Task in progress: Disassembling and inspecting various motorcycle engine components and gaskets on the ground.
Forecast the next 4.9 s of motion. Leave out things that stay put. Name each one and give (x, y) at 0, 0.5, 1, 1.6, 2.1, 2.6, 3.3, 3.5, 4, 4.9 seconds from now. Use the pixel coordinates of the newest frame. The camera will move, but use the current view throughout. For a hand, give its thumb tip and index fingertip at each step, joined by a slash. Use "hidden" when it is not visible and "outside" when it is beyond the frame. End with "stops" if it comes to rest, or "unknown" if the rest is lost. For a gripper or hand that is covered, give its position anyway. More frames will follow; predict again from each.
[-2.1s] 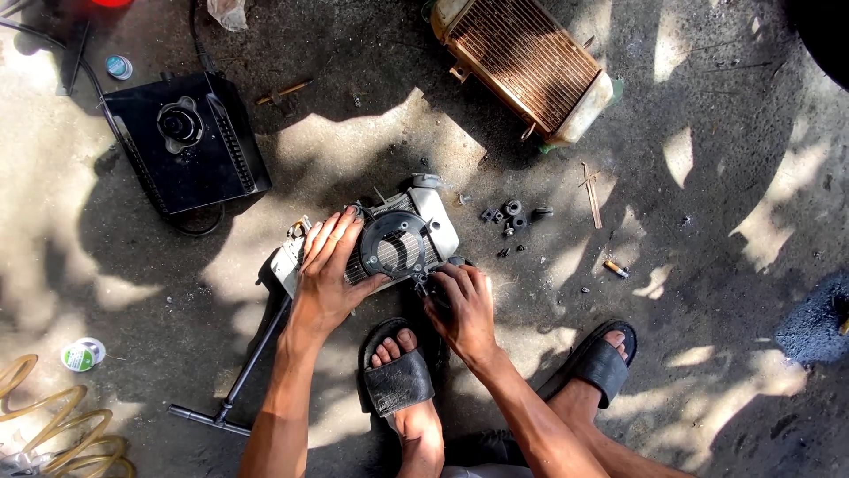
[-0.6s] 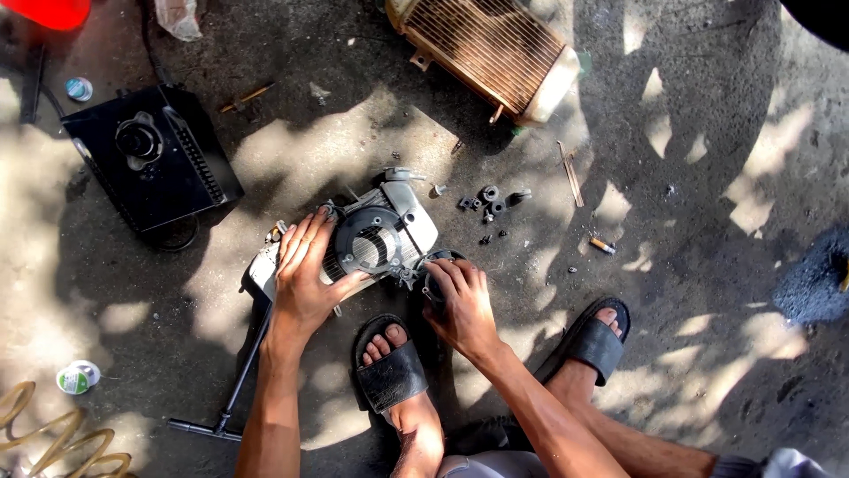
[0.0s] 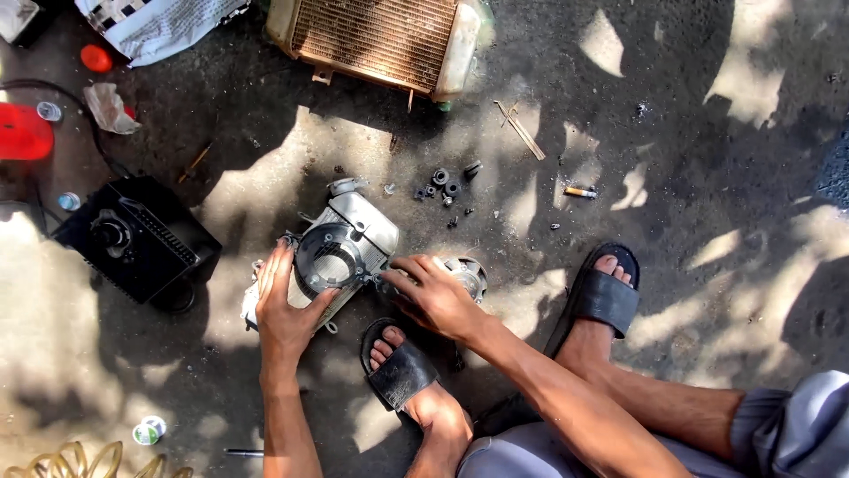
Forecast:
small metal mounting tab with grommet: (379, 280) (378, 281) (376, 280) (379, 280) (376, 280) (376, 279) (377, 279) (378, 278) (387, 269) (395, 262)
right hand: (400, 298)/(386, 273) (391, 301)/(389, 291) (386, 296)/(380, 282) (386, 293)/(379, 271) (375, 293)/(379, 279) (376, 295)/(381, 282) (376, 291)/(383, 281) (378, 292)/(384, 281) (393, 292)/(395, 267) (403, 275)/(400, 262)

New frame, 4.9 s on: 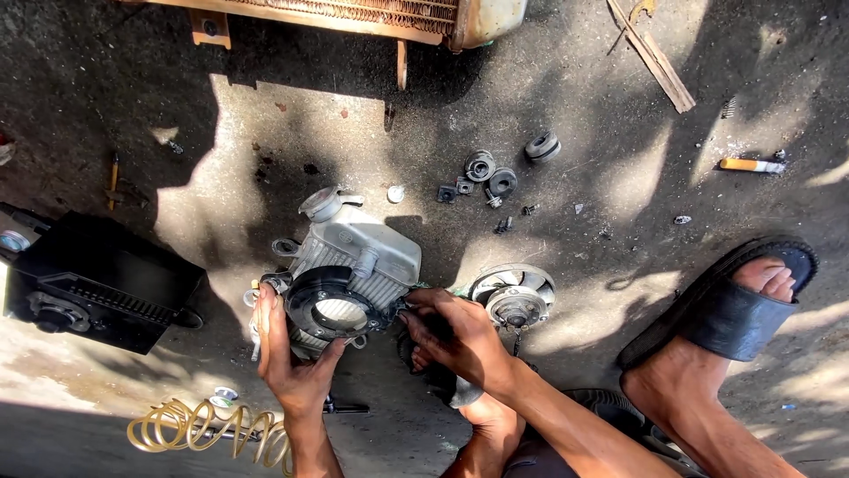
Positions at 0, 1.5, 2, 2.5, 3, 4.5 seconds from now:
black ring-shaped fan bracket: (332, 304) (331, 302) (331, 300) (334, 297) (325, 295) (312, 305)
left hand: (346, 334)/(279, 300) (349, 334)/(281, 298) (347, 334)/(280, 297) (348, 330)/(283, 294) (338, 325)/(276, 298) (330, 326)/(255, 299)
right hand: (410, 326)/(408, 302) (408, 328)/(407, 303) (407, 326)/(405, 303) (406, 321)/(406, 294) (394, 318)/(396, 300) (387, 305)/(399, 286)

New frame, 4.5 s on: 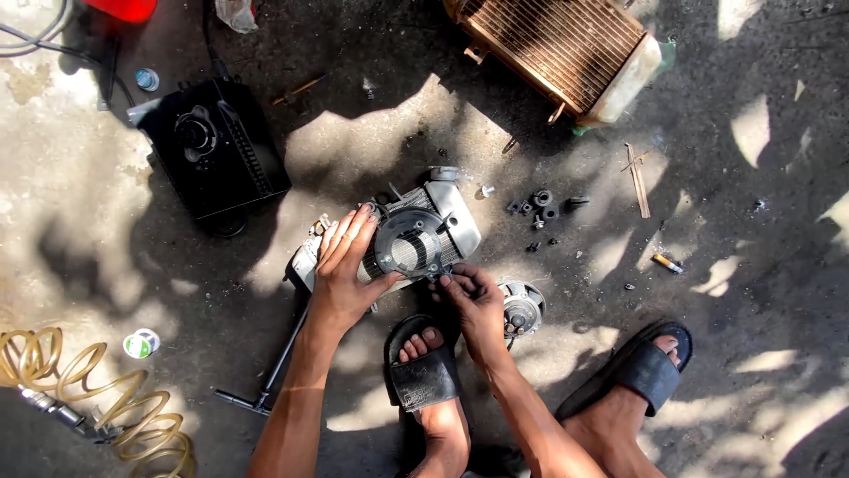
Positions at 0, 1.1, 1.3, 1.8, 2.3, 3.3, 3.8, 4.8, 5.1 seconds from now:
black ring-shaped fan bracket: (409, 244) (389, 208) (385, 201) (383, 197) (386, 203) (377, 208) (379, 210) stops
small metal mounting tab with grommet: (442, 278) (424, 250) (418, 240) (412, 234) (413, 243) (423, 249) (416, 252) (425, 251) (430, 253)
left hand: (403, 272)/(378, 218) (384, 249)/(366, 191) (372, 239)/(362, 181) (367, 231)/(361, 184) (378, 233)/(363, 188) (371, 240)/(360, 190) stops
right hand: (444, 278)/(451, 270) (425, 260)/(441, 242) (419, 250)/(436, 232) (410, 250)/(434, 217) (406, 256)/(424, 230) (425, 256)/(420, 235) (414, 270)/(414, 244) (416, 278)/(433, 224) (424, 275)/(440, 235)

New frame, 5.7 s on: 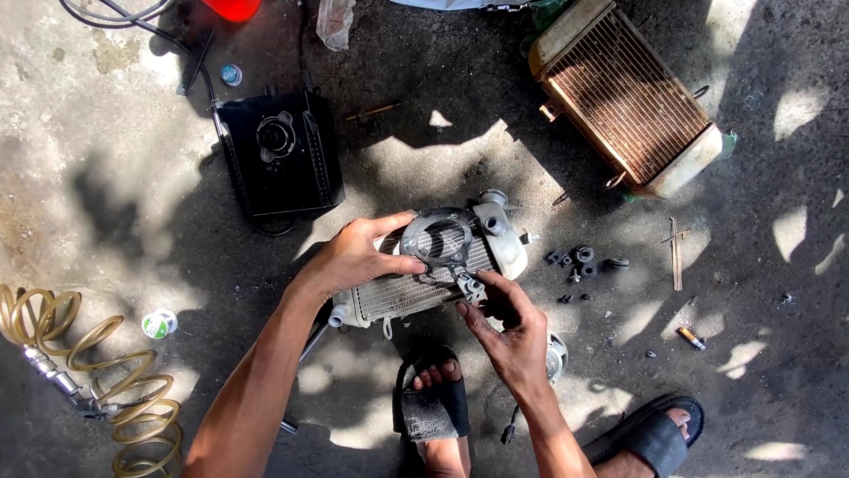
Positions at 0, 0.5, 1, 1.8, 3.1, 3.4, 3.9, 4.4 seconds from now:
black ring-shaped fan bracket: (438, 240) (440, 237) (443, 249) (461, 266) (493, 318) (495, 325) (490, 365) (483, 380)
small metal mounting tab with grommet: (471, 287) (469, 287) (484, 312) (573, 342) (574, 372) (579, 398) (578, 421) (587, 433)
left hand: (424, 272)/(412, 218) (428, 267)/(412, 218) (425, 289)/(415, 225) (440, 303)/(436, 238) (502, 380)/(461, 311) (518, 390)/(462, 305) (531, 403)/(482, 304) (527, 384)/(489, 310)
right hand: (458, 309)/(479, 275) (461, 310)/(475, 274) (490, 330)/(485, 298) (585, 379)/(578, 324) (571, 405)/(598, 378) (575, 433)/(605, 417) (581, 441)/(617, 438) (590, 447)/(624, 447)

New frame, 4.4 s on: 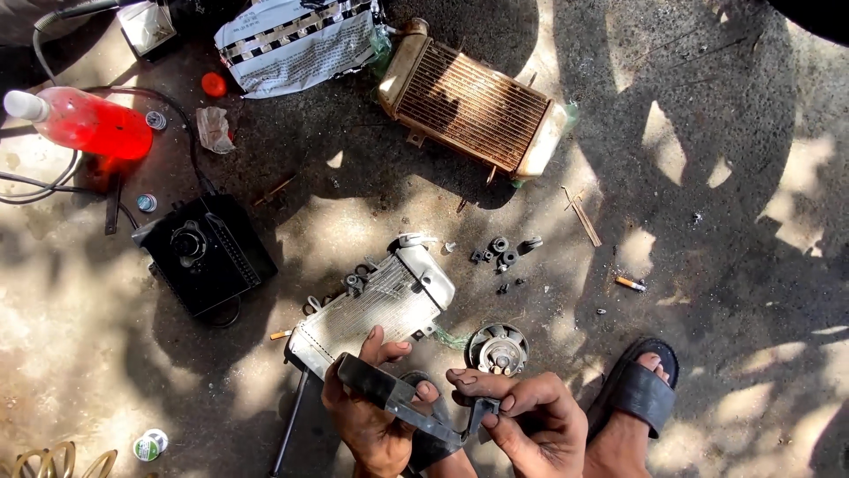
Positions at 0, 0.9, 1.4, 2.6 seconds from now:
black ring-shaped fan bracket: (395, 398) (400, 395) (399, 343) (404, 338)
small metal mounting tab with grommet: (483, 410) (475, 403) (465, 374) (464, 372)
left hand: (437, 388)/(383, 334) (424, 402)/(340, 358) (412, 396)/(364, 338) (396, 390)/(378, 334)
right hand: (490, 422)/(514, 410) (483, 418)/(489, 395) (488, 395)/(475, 345) (485, 389)/(477, 342)

